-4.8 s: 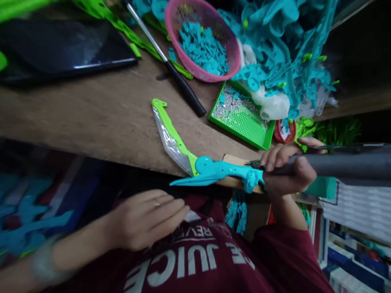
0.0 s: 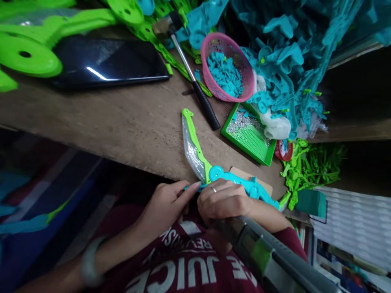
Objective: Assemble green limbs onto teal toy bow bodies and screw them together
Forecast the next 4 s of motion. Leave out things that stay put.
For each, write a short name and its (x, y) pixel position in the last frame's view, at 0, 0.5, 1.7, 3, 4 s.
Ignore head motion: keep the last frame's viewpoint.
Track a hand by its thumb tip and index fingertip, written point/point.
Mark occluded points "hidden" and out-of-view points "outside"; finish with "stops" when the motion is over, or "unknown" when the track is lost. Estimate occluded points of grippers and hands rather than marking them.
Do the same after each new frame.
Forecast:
teal toy bow with green limbs: (241, 184) (249, 188) (231, 180) (234, 187) (235, 184)
grey electric screwdriver: (269, 256) (332, 153) (309, 106) stops
small mallet with black grip: (192, 77) (192, 77) (194, 83) (220, 166) (294, 220)
left hand: (201, 183)/(191, 206) (232, 194)/(231, 175) (250, 196)/(249, 180) (237, 195)/(244, 191) (241, 200)/(251, 179)
right hand: (198, 246)/(208, 222) (325, 149)/(316, 145) (219, 140)/(209, 134) (235, 185)/(219, 168) (302, 218)/(304, 206)

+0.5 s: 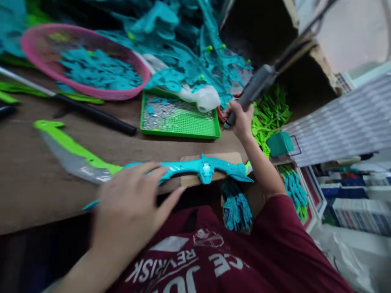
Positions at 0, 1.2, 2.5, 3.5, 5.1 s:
teal toy bow with green limbs: (192, 168) (185, 172) (196, 175) (184, 173) (185, 166)
grey electric screwdriver: (250, 94) (203, 60) stops
small mallet with black grip: (58, 97) (53, 99) (161, 167) (268, 167) (155, 144)
left hand: (172, 185)/(166, 168) (211, 173)/(203, 161) (201, 180)/(208, 172) (204, 182)/(201, 158) (206, 176)/(203, 161)
right hand: (232, 94)/(232, 95) (107, 145)/(98, 145) (158, 177)/(126, 173) (268, 161)/(268, 151) (236, 100)/(236, 101)

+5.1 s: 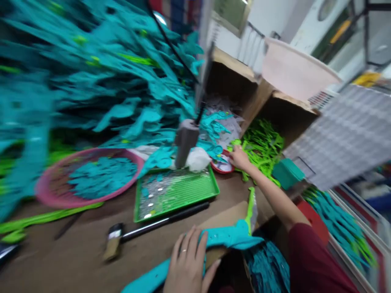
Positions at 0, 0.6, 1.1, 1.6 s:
teal toy bow with green limbs: (192, 248) outside (187, 257) (186, 257)
left hand: (218, 255)/(211, 233) outside (213, 247)/(209, 231) (211, 245)/(208, 232)

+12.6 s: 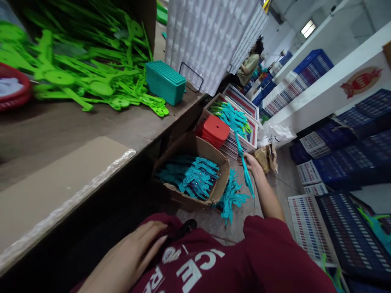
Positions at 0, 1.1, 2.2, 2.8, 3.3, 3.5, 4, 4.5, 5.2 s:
open teal bow body shell: (246, 167) (55, 209) outside outside outside outside outside stops
right hand: (238, 146)/(235, 148) (44, 206)/(38, 221) unknown

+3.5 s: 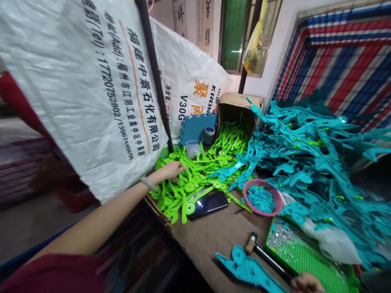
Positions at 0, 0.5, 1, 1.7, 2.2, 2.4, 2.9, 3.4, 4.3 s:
green bow limb with round end: hidden (230, 227) (274, 257) (295, 276) (294, 278) (295, 280) (280, 272) (261, 262) outside
thin purple wire: hidden (278, 292) outside outside outside outside outside outside hidden
left hand: (188, 159)/(182, 170) (227, 260)/(225, 248) outside/(280, 282) outside/(285, 278) outside/(281, 283) outside/(285, 290) (284, 288)/outside (264, 281)/(261, 279) outside

